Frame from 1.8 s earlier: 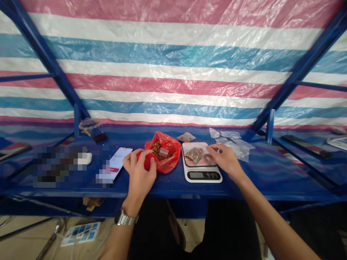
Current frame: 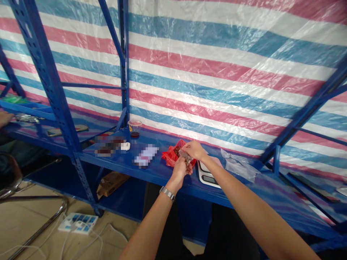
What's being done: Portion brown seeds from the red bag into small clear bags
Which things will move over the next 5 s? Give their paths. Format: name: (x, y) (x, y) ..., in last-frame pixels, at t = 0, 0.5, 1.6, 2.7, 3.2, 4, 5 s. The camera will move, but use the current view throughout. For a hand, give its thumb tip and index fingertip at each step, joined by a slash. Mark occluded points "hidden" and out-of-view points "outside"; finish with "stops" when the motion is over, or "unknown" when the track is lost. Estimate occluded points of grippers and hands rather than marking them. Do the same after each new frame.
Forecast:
small clear bag of seeds: (186, 159) (187, 158) (210, 163) (210, 163) (210, 163) (213, 156) (189, 160)
left hand: (185, 156)/(188, 160) (185, 157)/(188, 155) (177, 153)/(176, 147) (177, 155)/(176, 147) (177, 155)/(175, 146) (204, 154)/(201, 149) (189, 159)/(183, 161)
right hand: (184, 148)/(183, 153) (187, 149)/(185, 152) (236, 164)/(230, 163) (231, 165)/(227, 165) (232, 163)/(226, 165) (220, 148)/(218, 153) (187, 145)/(187, 151)

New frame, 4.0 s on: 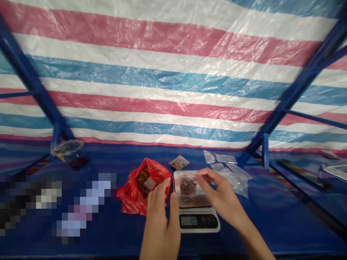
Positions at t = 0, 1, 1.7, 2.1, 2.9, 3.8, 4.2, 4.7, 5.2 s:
small clear bag of seeds: (188, 186) (157, 196) (191, 188) (192, 187) (192, 187) (191, 185) (183, 193) (177, 197) (174, 200)
left hand: (172, 195)/(170, 180) (153, 201)/(152, 194) (126, 189)/(128, 180) (132, 194)/(132, 183) (133, 199)/(134, 185) (157, 192)/(162, 180) (179, 181)/(180, 175) (176, 192)/(178, 187) (175, 198)/(177, 196)
right hand: (196, 175)/(195, 181) (148, 178)/(151, 185) (204, 178)/(205, 182) (214, 180)/(212, 182) (219, 178)/(214, 184) (199, 172)/(199, 176) (196, 185)/(195, 187) (184, 193)/(183, 191) (180, 195)/(179, 188)

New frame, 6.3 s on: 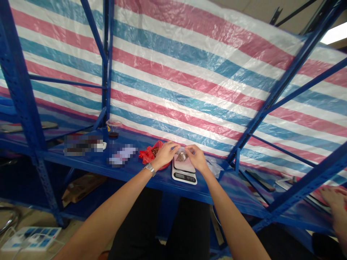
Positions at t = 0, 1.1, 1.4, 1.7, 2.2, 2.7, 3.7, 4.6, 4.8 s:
small clear zip bag: hidden hidden (207, 160) (199, 158) (197, 160) (180, 159) (167, 159) (153, 152) (151, 151)
left hand: (178, 148)/(180, 148) (155, 160)/(155, 153) (154, 158)/(157, 153) (193, 174)/(191, 155) (193, 168)/(199, 157) (183, 165)/(182, 157) (169, 164)/(170, 152) unknown
right hand: (187, 148)/(185, 149) (203, 164)/(200, 161) (206, 162)/(205, 157) (200, 160)/(202, 153) (198, 160)/(200, 154) (183, 160)/(179, 153) (168, 160)/(165, 157) (159, 154)/(159, 152) (161, 155)/(159, 152)

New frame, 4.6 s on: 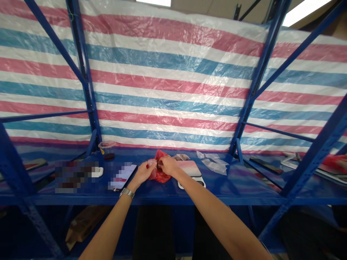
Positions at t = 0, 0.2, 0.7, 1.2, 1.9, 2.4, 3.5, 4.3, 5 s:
small clear zip bag: (154, 166) (152, 165) (149, 163) (152, 162) (163, 163) (148, 168) (148, 166) (158, 166) (149, 164)
small clear plastic scoop: (160, 164) (161, 164) (161, 163) (163, 163) (167, 156) (166, 165) (164, 163) (162, 160) (160, 165)
right hand: (160, 166)/(160, 163) (163, 166)/(161, 163) (162, 165)/(161, 163) (164, 161)/(161, 160) (173, 159)/(162, 156) (172, 166)/(165, 166) (165, 164)/(161, 163) (168, 162)/(158, 161) (160, 168)/(156, 166)

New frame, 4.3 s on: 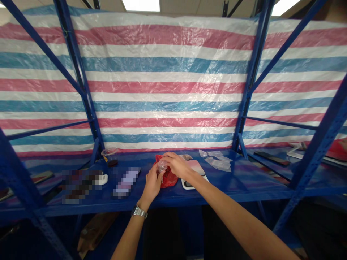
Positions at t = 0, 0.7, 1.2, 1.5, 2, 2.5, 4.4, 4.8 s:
small clear zip bag: (161, 168) (151, 167) (151, 167) (158, 167) (155, 166) hidden (151, 167) (159, 162)
small clear plastic scoop: (164, 162) (162, 168) (164, 166) (165, 160) (167, 156) (164, 166) (166, 166) (174, 157)
left hand: (163, 171)/(161, 163) (153, 163)/(153, 168) (154, 165)/(153, 165) (159, 168)/(159, 162) (158, 167)/(157, 164) unknown
right hand: (170, 164)/(160, 163) (163, 170)/(159, 169) (165, 166)/(161, 165) (167, 161)/(162, 158) (172, 161)/(163, 158) (167, 169)/(164, 165) (165, 166)/(163, 167) (173, 157)/(170, 156)

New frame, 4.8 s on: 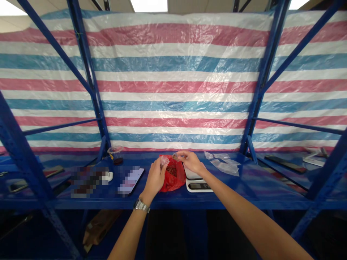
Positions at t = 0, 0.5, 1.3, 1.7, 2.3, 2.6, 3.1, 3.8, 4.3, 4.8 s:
small clear zip bag: (164, 162) (168, 169) (165, 168) (169, 169) (195, 167) stops
small clear plastic scoop: (178, 157) (171, 163) hidden hidden (171, 168) stops
left hand: (165, 165)/(165, 158) (170, 171)/(170, 164) (166, 169)/(164, 162) (172, 174)/(165, 161) (165, 174)/(163, 166) (163, 173)/(162, 166) stops
right hand: (178, 158)/(175, 156) (175, 163)/(168, 163) (168, 168)/(165, 167) (176, 165)/(172, 168) (199, 158)/(199, 158) (208, 160)/(207, 158) (219, 162)/(216, 163) (216, 163)/(212, 164) (214, 164)/(211, 165) (213, 165)/(210, 165)

